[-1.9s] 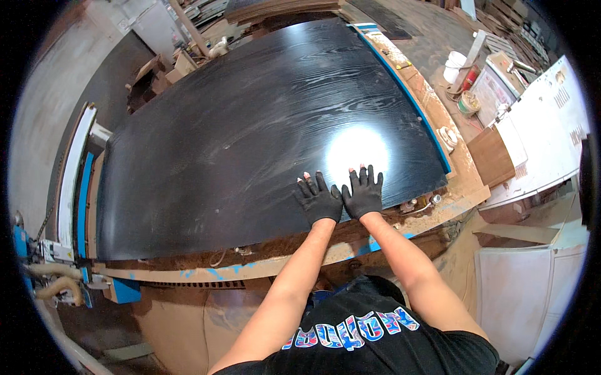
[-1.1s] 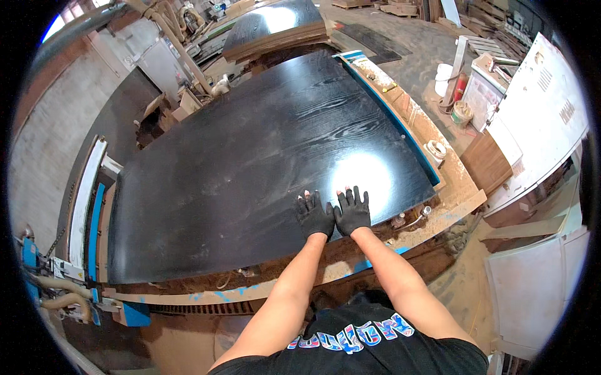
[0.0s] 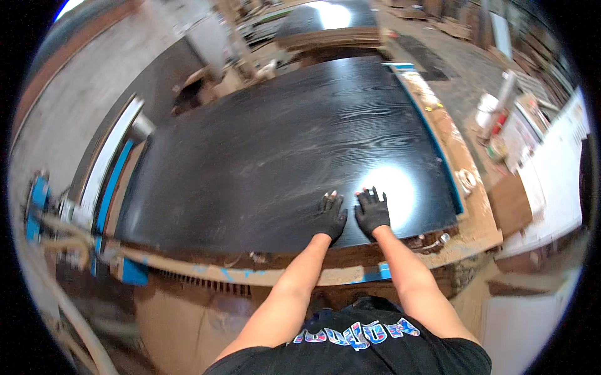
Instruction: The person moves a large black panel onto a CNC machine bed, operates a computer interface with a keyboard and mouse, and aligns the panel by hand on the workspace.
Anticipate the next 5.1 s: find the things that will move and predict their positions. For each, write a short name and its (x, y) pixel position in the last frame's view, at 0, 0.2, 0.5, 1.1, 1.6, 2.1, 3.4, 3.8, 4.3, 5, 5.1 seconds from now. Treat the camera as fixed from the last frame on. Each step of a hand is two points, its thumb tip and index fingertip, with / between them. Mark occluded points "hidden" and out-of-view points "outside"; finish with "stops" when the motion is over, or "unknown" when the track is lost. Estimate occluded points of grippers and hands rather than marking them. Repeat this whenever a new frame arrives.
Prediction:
large black wood-grain panel: (280, 157) (276, 163) (265, 173) (233, 172) (216, 186) (209, 187) (163, 197) (160, 191) (147, 195) stops
left hand: (339, 209)/(333, 195) (294, 216)/(281, 203) (258, 231)/(241, 221) (278, 219)/(262, 207) (244, 222)/(233, 207) (200, 217)/(191, 208) (142, 225)/(138, 220) (138, 221)/(135, 217) (137, 210)/(135, 205) (134, 227)/(132, 223) (134, 228)/(132, 224)
right hand: (355, 207)/(356, 191) (360, 199)/(361, 185) (358, 192)/(358, 177) (354, 199)/(362, 184) (309, 217)/(312, 200) (330, 213)/(331, 198) (231, 227)/(235, 214) (208, 227)/(213, 213) (161, 238)/(160, 226) stops

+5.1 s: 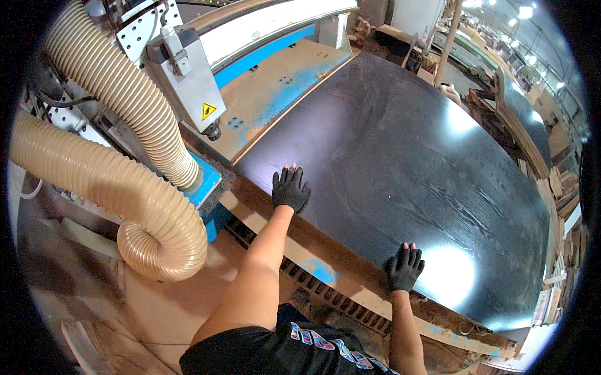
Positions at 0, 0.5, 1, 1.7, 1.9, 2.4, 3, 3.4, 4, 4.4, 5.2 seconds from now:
large black wood-grain panel: (413, 181) (418, 181) (417, 181) (420, 179) (421, 179) (421, 179) (425, 182) (421, 185) (397, 183) (412, 179) (416, 191)
left hand: (307, 183)/(300, 168) (303, 182)/(297, 169) (302, 180)/(296, 170) (299, 180)/(295, 171) (299, 179)/(295, 171) (298, 179)/(295, 171) (297, 181)/(295, 173) (326, 199)/(314, 180) (283, 170)/(268, 157) (284, 167)/(263, 150) (400, 262)/(405, 238)
right hand: (397, 259)/(408, 244) (393, 258)/(407, 242) (397, 258)/(408, 245) (397, 260)/(407, 247) (397, 261)/(407, 247) (399, 260)/(407, 248) (397, 264)/(407, 251) (386, 252)/(401, 238) (385, 249)/(397, 234) (378, 248)/(392, 234) (390, 368)/(394, 367)

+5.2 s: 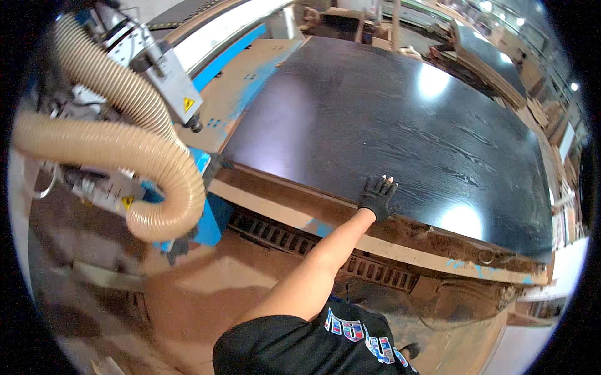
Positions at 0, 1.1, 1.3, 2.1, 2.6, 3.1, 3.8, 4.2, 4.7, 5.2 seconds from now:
large black wood-grain panel: (390, 136) (396, 137) (394, 135) (383, 136) (367, 135) (368, 137) (387, 131) (385, 132) (385, 138) (429, 144)
left hand: (396, 206)/(394, 182) (304, 160)/(289, 148) (297, 149)/(283, 137) unknown
right hand: (425, 323)/(429, 322) (421, 205)/(426, 193) (413, 199)/(423, 185) (363, 100)/(369, 90) (321, 76)/(326, 70) (307, 74)/(311, 67) (329, 112)/(336, 99) (330, 158)/(332, 142) (343, 191)/(346, 174) (350, 213)/(349, 197)

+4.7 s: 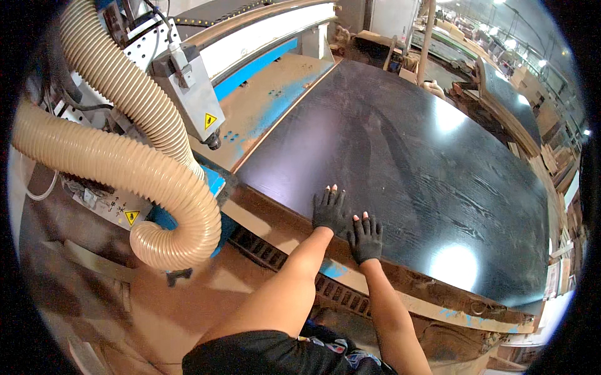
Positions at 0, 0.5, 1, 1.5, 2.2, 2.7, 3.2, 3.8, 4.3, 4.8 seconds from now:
large black wood-grain panel: (399, 176) (441, 189) (441, 189) (441, 189) (432, 191) (442, 197) (443, 203) (443, 209) (443, 197) (440, 186)
left hand: (348, 210)/(342, 189) (347, 205)/(340, 186) (404, 244)/(408, 222) (414, 237)/(419, 219) (417, 235)/(416, 214) (457, 268)/(454, 250) (448, 264)/(448, 245) (453, 262)/(451, 245) (453, 259)/(450, 241) (444, 256)/(441, 236)
right hand: (352, 231)/(358, 216) (355, 255)/(358, 240) (370, 365)/(372, 365) (390, 373)/(391, 373) (486, 286)/(491, 281) (469, 276)/(480, 264) (477, 273)/(484, 260) (513, 288)/(517, 281) (496, 283)/(503, 275) (485, 283)/(493, 271)

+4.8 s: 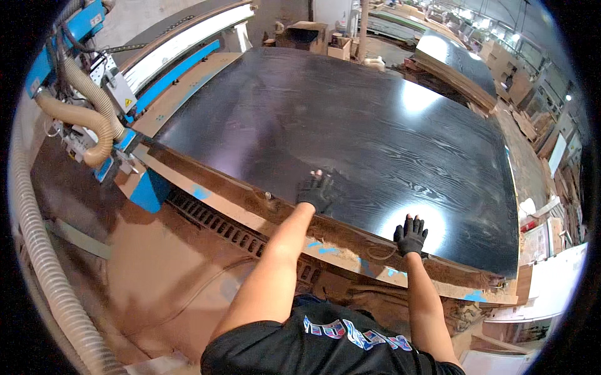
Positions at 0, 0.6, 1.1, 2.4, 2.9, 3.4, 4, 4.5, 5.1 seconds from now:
large black wood-grain panel: (352, 141) (350, 141) (347, 142) (363, 142) (381, 152) stops
left hand: (332, 194)/(326, 174) (267, 167)/(254, 154) (295, 176)/(281, 160) (342, 202)/(336, 179) (368, 224)/(368, 200) (365, 217)/(366, 197) (365, 201)/(353, 180) (454, 226)/(450, 206) (502, 263)/(502, 249)
right hand: (400, 227)/(410, 214) (410, 232)/(423, 223) (382, 219)/(396, 209) (365, 230)/(374, 215) (380, 245)/(384, 235) (407, 273)/(409, 267) (427, 355)/(427, 352) (466, 333)/(467, 329) (490, 323)/(489, 319)

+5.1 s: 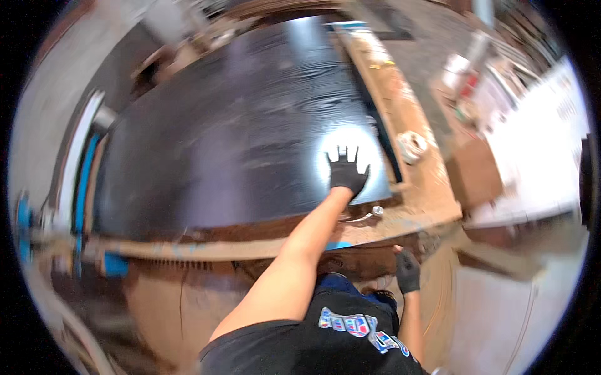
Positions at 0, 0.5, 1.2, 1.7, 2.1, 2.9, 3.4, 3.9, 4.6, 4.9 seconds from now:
left hand: (367, 166)/(356, 146) (354, 156)/(347, 142) (334, 148)/(324, 135) (330, 154)/(313, 149) (341, 161)/(320, 162) (304, 182)/(301, 196) (304, 101)/(293, 108) (316, 47)/(306, 49) (319, 53)/(311, 61) (351, 45)/(346, 48)
right hand: (399, 255)/(396, 249) (444, 224)/(439, 220) (473, 212)/(469, 204) (474, 182)/(466, 175) (482, 150)/(474, 144) (439, 70)/(432, 70) (421, 35)/(416, 35) (403, 13)/(398, 13) (358, 2)/(354, 4) (350, 4)/(345, 7)

